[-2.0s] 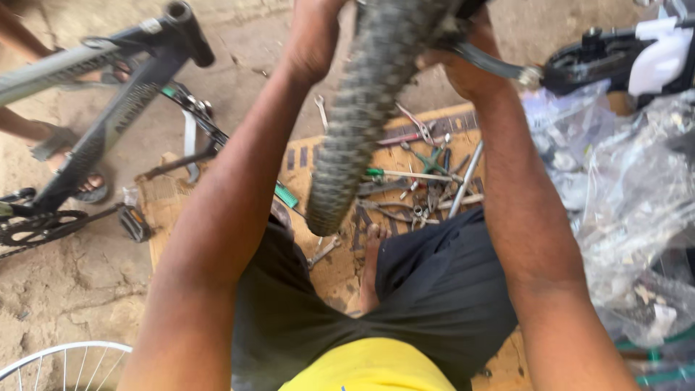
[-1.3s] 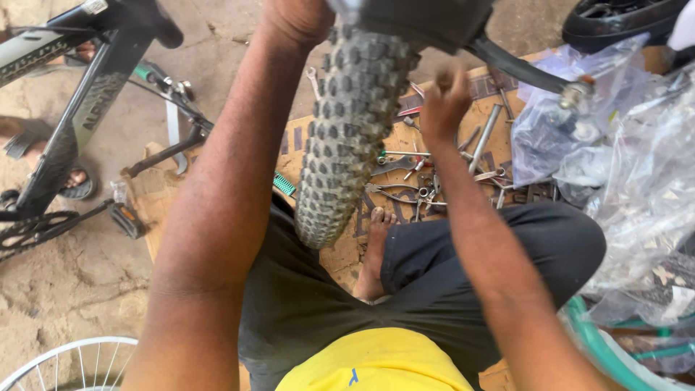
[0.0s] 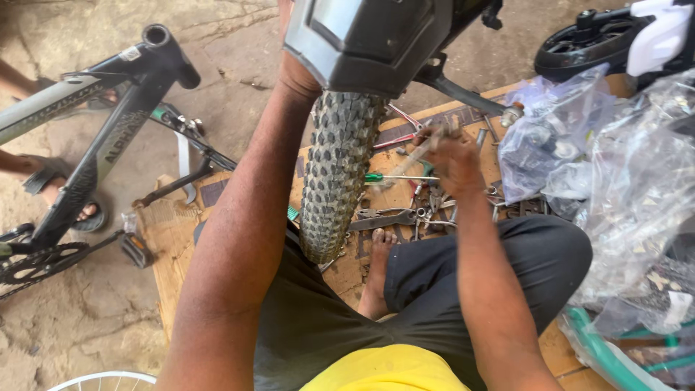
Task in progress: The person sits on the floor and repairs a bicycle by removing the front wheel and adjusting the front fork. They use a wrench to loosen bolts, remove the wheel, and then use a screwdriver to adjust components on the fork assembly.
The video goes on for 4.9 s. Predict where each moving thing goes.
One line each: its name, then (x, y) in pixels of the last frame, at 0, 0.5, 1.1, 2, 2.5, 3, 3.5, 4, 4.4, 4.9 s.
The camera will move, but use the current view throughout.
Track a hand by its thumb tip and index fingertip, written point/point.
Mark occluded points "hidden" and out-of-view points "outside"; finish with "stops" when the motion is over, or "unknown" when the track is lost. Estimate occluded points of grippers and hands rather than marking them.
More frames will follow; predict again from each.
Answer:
bicycle wheel with knobby black tire: (341, 163) (356, 174) (351, 170) (347, 178) (336, 164) (345, 205) (336, 208) (328, 221) (338, 207) (322, 220)
black bicycle fork with mudguard: (386, 33) (415, 42) (400, 37) (391, 41) (369, 26) (393, 65) (365, 65) (365, 80) (384, 70) (347, 63)
long silver combination wrench: (410, 161) (421, 132) (410, 165) (418, 138) (393, 134) hidden hidden hidden (381, 198) (377, 222)
left hand: (375, 39)/(350, 9) (373, 36)/outside (358, 28)/outside (366, 44)/outside (361, 37)/outside (337, 22)/(350, 19) (325, 37)/(328, 20) (321, 41)/(322, 14) (322, 53)/(322, 22) (334, 95)/(333, 70)
right hand: (435, 144)/(428, 131) (411, 122)/(415, 121) (412, 151)/(415, 147) (417, 151)/(414, 134) (382, 163)/(395, 144) (414, 75)/(403, 82) (424, 88)/(407, 94) (411, 106)/(397, 109) (432, 96)/(416, 96) (403, 96)/(406, 94)

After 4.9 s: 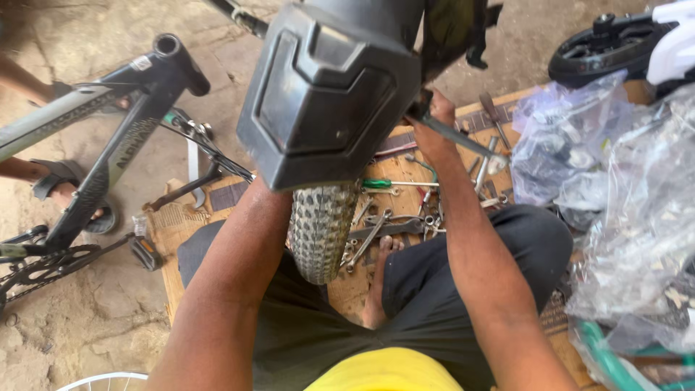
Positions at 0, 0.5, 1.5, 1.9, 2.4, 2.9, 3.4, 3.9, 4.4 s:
bicycle wheel with knobby black tire: (323, 226) (325, 273) (324, 273) (324, 273) (318, 264) (311, 256) (317, 251) (316, 250) (314, 261)
black bicycle fork with mudguard: (347, 71) (371, 93) (362, 92) (362, 89) (351, 92) (321, 95) (323, 89) (311, 98) (318, 106)
left hand: (335, 102)/(333, 78) (355, 119)/(358, 97) (344, 131)/(347, 113) (344, 130)/(347, 111) (338, 126)/(339, 110) (303, 108)/(299, 93) (303, 94)/(297, 80) (291, 99)/(285, 86) (291, 98)/(285, 86)
right hand: (403, 103)/(407, 101) (419, 121)/(419, 119) (423, 112)/(418, 114) (425, 103)/(421, 106) (415, 109)/(420, 107) (392, 112)/(400, 115) (415, 115)/(413, 105) (410, 101)/(407, 96) (401, 113)/(406, 105)

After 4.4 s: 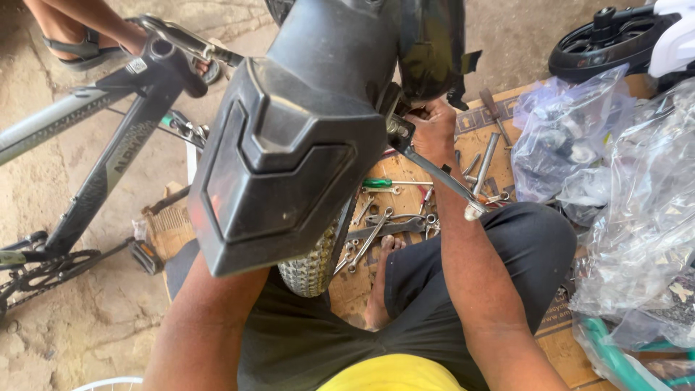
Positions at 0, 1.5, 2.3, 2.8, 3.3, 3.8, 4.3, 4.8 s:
bicycle wheel with knobby black tire: (315, 261) (329, 276) (322, 200) (332, 251) (335, 186) (340, 80) (346, 83) (333, 78)
black bicycle fork with mudguard: (315, 103) (376, 95) (268, 104) (321, 107) (306, 113) outside outside (268, 34)
left hand: (288, 96)/(281, 84) (361, 112)/(362, 100) (304, 89)/(300, 80) (304, 84)/(300, 77) (327, 61)/(322, 53) outside outside outside
right hand: (400, 109)/(405, 100) (425, 113)/(415, 104) (407, 94)/(404, 95) (392, 109)/(391, 105) (406, 96)/(407, 88) (315, 225)/(372, 152) (330, 209)/(380, 136) (319, 194)/(371, 126)

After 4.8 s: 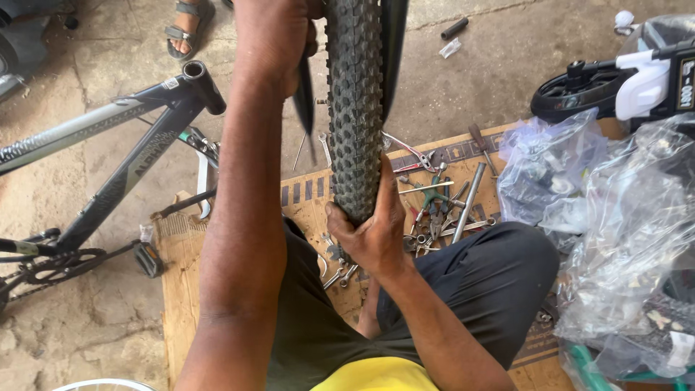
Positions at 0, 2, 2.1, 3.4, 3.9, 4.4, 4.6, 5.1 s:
bicycle wheel with knobby black tire: (355, 109) (377, 87) (382, 93) (413, 126) stops
black bicycle fork with mudguard: (304, 71) (597, 49) (610, 65) (384, 108) (326, 185) (322, 202) (339, 197) (332, 194)
left hand: outside/(315, 4) outside unknown
right hand: (334, 206)/(385, 150) (690, 30)/(656, 46) outside/(677, 68) (417, 166)/(438, 162) (360, 232)/(365, 229) (369, 218)/(372, 213) (405, 213)/(406, 202) (426, 230)/(435, 223)

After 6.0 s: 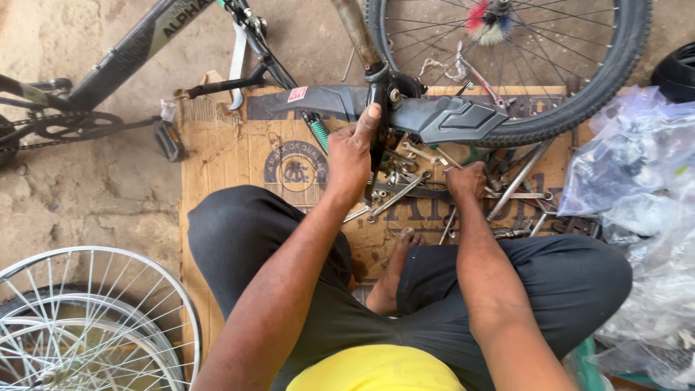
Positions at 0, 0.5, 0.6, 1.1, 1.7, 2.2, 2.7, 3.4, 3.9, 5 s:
black bicycle fork with mudguard: (377, 109) (377, 106) (374, 104) (358, 99) (363, 104) (341, 114) (352, 112) (363, 112) stops
red Y-shaped hex wrench: hidden (493, 157) (493, 177) (443, 185) (438, 186) (410, 198) (398, 203) (403, 199) (442, 181) (423, 190)
left hand: (372, 111)/(379, 142) (384, 114)/(380, 132) (391, 128)/(382, 133) (376, 137)/(379, 134) (371, 148)/(373, 130) (346, 156)/(348, 141) (356, 153)/(360, 146) (366, 154)/(374, 149) stops
right hand: (451, 169)/(469, 170) (488, 175)/(486, 160) (475, 182)/(472, 167) (430, 180)/(420, 180) (423, 177)/(414, 185) (391, 189)/(384, 193) (391, 187)/(386, 195) (388, 198)/(393, 181) (422, 183)/(446, 161) (407, 183)/(410, 180)

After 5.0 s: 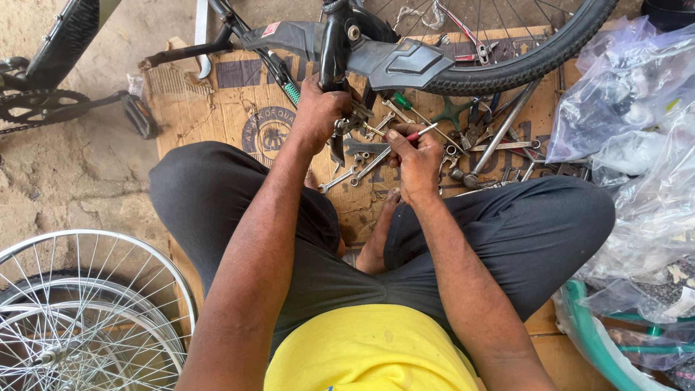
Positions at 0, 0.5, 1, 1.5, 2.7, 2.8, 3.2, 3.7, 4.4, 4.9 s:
black bicycle fork with mudguard: (335, 56) (341, 63) (344, 63) (339, 54) (333, 53) (334, 50) (332, 53) (334, 53) (327, 46) (325, 46)
red Y-shaped hex wrench: (406, 138) (382, 155) (380, 158) (388, 156) (392, 147) (389, 146) (392, 145) (394, 148) (393, 144) (398, 140)
right hand: (391, 134)/(393, 131) (379, 140)/(374, 142) (373, 155)/(372, 133) (418, 151)/(423, 125) (412, 157)/(399, 144) (418, 150)/(406, 137) (398, 167)/(384, 159) (394, 169)/(383, 162) (395, 186)/(379, 176) (410, 167)/(398, 164)

